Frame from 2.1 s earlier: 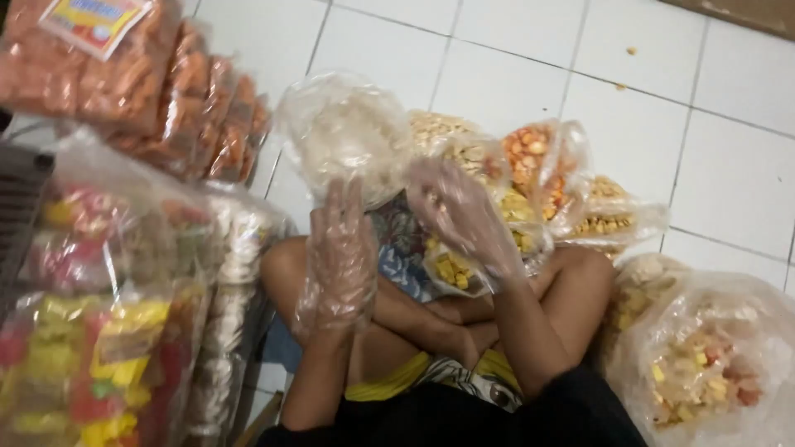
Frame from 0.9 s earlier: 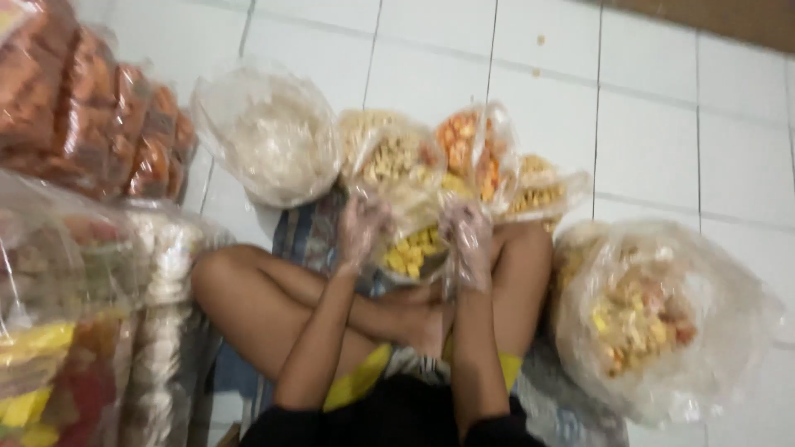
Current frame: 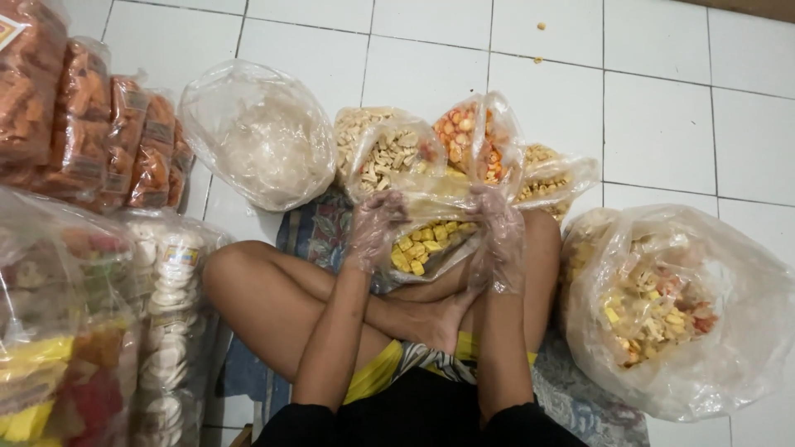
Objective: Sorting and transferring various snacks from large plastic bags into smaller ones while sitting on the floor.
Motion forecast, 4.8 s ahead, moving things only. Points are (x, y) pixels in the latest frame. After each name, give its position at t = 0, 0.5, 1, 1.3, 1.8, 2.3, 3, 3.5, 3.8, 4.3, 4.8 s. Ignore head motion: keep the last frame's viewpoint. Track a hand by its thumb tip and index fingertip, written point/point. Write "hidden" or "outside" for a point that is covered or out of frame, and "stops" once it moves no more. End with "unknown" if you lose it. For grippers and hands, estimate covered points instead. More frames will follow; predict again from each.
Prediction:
small clear plastic bag: (437, 202) (430, 195) (439, 191) (433, 212) (422, 217) (420, 215) (445, 158) (441, 173) (443, 173) (443, 162) (449, 162)
left hand: (396, 197)/(393, 195) (381, 189)/(380, 192) (370, 181)/(384, 188) (454, 236)/(424, 184) (437, 213)/(410, 182) (443, 209)/(417, 183) (468, 173)/(435, 133) (469, 173)/(442, 146) (468, 175)/(434, 148) (466, 160)/(431, 132) (462, 152)/(427, 132)
right hand: (487, 197)/(477, 186) (478, 200)/(470, 199) (488, 224)/(491, 190) (451, 210)/(442, 200) (448, 250)/(436, 219) (510, 190)/(505, 179) (456, 177)/(441, 164) (464, 158)/(466, 129) (465, 157)/(467, 147) (495, 143)/(499, 138) (476, 142)/(491, 138)

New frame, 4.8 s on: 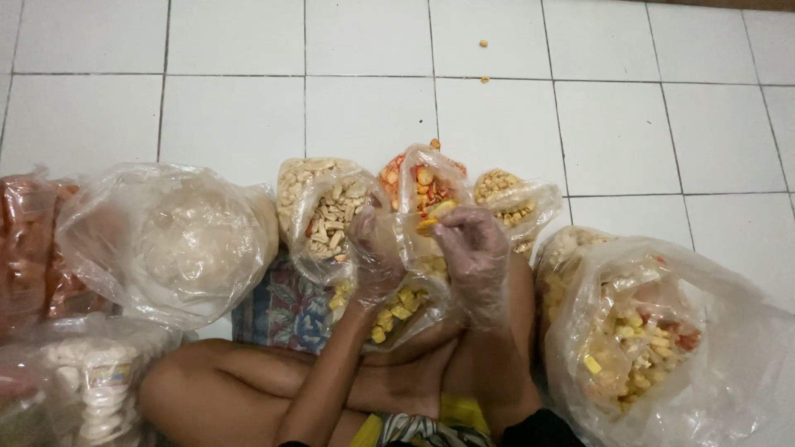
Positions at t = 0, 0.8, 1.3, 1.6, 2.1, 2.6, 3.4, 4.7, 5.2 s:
small clear plastic bag: (404, 236) (394, 233) (394, 235) (388, 229) (391, 231) (391, 227) (396, 221) (389, 226) (398, 223)
yellow-orange snack piece: (430, 222) (391, 236) hidden hidden hidden hidden hidden hidden hidden
red-orange snack piece: hidden hidden hidden hidden hidden hidden (447, 198) (384, 226) hidden
yellow-orange snack piece: hidden hidden hidden hidden hidden hidden hidden (431, 198) (449, 191)
left hand: (417, 222)/(376, 207) (424, 233)/(369, 208) (416, 230)/(372, 212) (415, 230)/(366, 209) (401, 218)/(383, 211) (414, 221)/(377, 206) (420, 226)/(392, 201) (422, 221)/(378, 200) (427, 225)/(380, 201)
right hand: (424, 226)/(441, 221) (458, 220)/(431, 204) (422, 221)/(426, 209) (431, 225)/(432, 220) (428, 219)/(433, 223) (424, 214)/(432, 209) (445, 204)/(460, 199) (429, 204)/(427, 196) (446, 199)/(445, 208)

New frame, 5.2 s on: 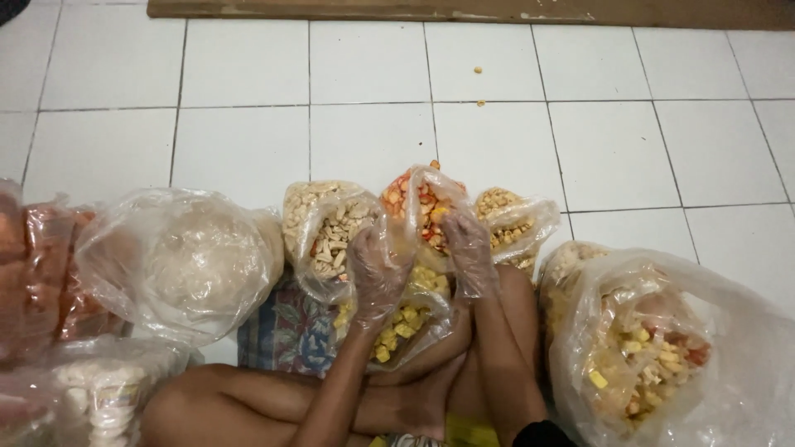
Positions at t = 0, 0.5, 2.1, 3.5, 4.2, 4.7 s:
small clear plastic bag: (393, 246) (395, 248) (395, 250) (394, 243) (412, 220) (424, 232)
yellow-orange snack piece: (441, 212) (402, 243) hidden hidden hidden hidden
left hand: (421, 246)/(374, 225) (425, 254)/(377, 227) (420, 248)/(373, 229) (424, 250)/(372, 225) (366, 226)/(370, 210) (375, 237)/(390, 228)
right hand: (439, 219)/(438, 229) (412, 241)/(410, 224) (415, 246)/(428, 227) (425, 236)/(431, 217) (432, 231)/(437, 221) (481, 242)/(476, 208)

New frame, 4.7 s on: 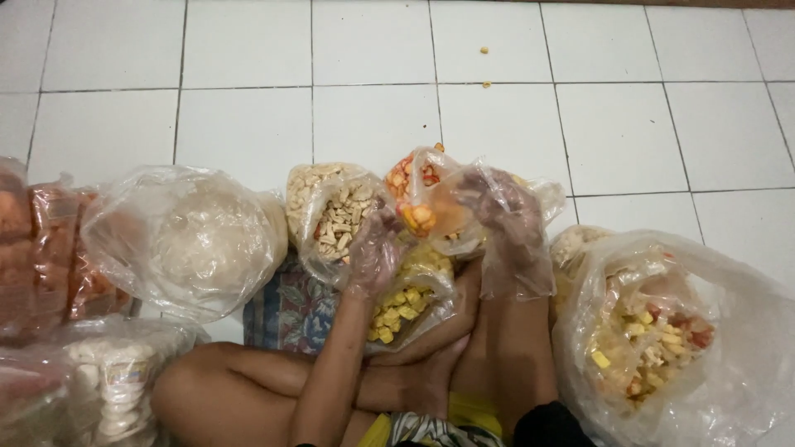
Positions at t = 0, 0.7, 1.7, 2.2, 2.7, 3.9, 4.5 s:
small clear plastic bag: (432, 211) (434, 214) (386, 225) (385, 226) (386, 228) (389, 220) (395, 223)
yellow-orange snack piece: hidden hidden hidden hidden hidden (457, 194) (430, 205)
left hand: (382, 217)/(397, 208) (378, 209)/(411, 207) (353, 219)/(367, 220) (353, 221)/(372, 216) (354, 224)/(370, 220) (358, 213)/(379, 209) (365, 213)/(383, 207)
right hand: (489, 221)/(485, 187) (465, 222)/(469, 186) (424, 228)/(423, 222) (427, 222)/(419, 204) (423, 229)/(425, 216) (446, 199)/(453, 190) (410, 217)/(417, 189)

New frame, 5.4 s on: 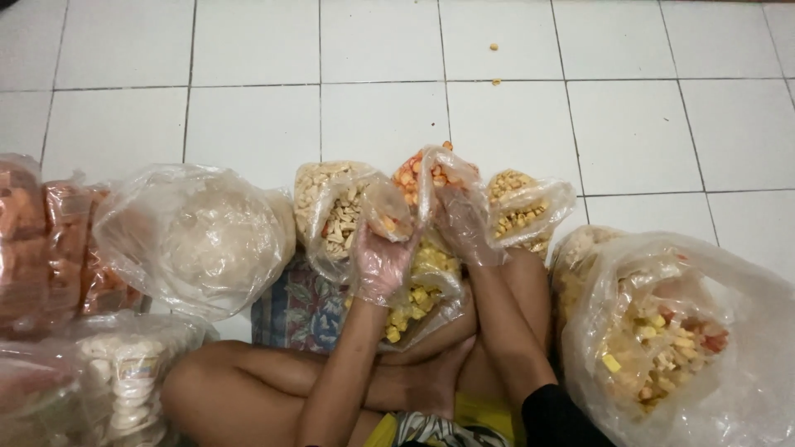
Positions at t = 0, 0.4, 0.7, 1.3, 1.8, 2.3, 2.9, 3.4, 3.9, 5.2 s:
small clear plastic bag: (389, 214) (388, 213) (390, 211) (406, 220) (408, 219) (397, 218) (394, 217) (395, 219) (394, 218) (404, 217)
pinch of orange snack pieces: hidden hidden (452, 192) (443, 203) (434, 207) hidden hidden hidden hidden hidden
right hand: (437, 205)/(436, 195) (427, 216)/(433, 207) (445, 190)/(445, 190) (438, 207)/(437, 195) (435, 215)/(442, 208) (452, 199)/(456, 201) (434, 218)/(437, 211) (459, 206)/(465, 207) (459, 201)/(461, 201) (451, 200)/(465, 179)

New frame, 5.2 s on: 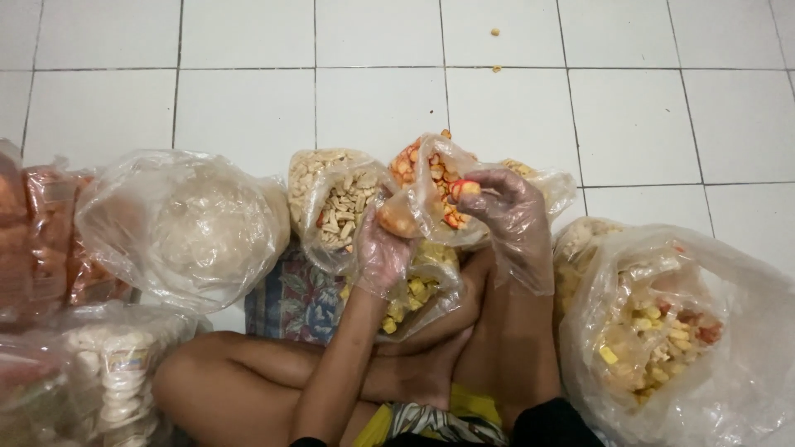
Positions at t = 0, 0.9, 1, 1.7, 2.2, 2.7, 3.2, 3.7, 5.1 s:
small clear plastic bag: (405, 211) (396, 208) (393, 206) (404, 199) (408, 193) (407, 188) (408, 193) (415, 196) (425, 208)
round red-edged snack piece: hidden hidden hidden hidden hidden hidden hidden (489, 172) (467, 176)
left hand: (372, 207)/(391, 198) (371, 202)/(394, 192) (365, 205)/(382, 204) (390, 221)/(391, 212) (402, 225)/(392, 212) (393, 219)/(394, 204) (392, 222)/(394, 209) (382, 215)/(395, 208) (407, 229)/(413, 218)
right hand: (455, 194)/(470, 173) (469, 201)/(454, 201) (482, 215)/(454, 225) (448, 227)/(447, 186) (442, 221)/(440, 215) (439, 220)/(439, 212) (429, 228)/(429, 223) (476, 183)/(486, 182) (456, 193)/(472, 173)

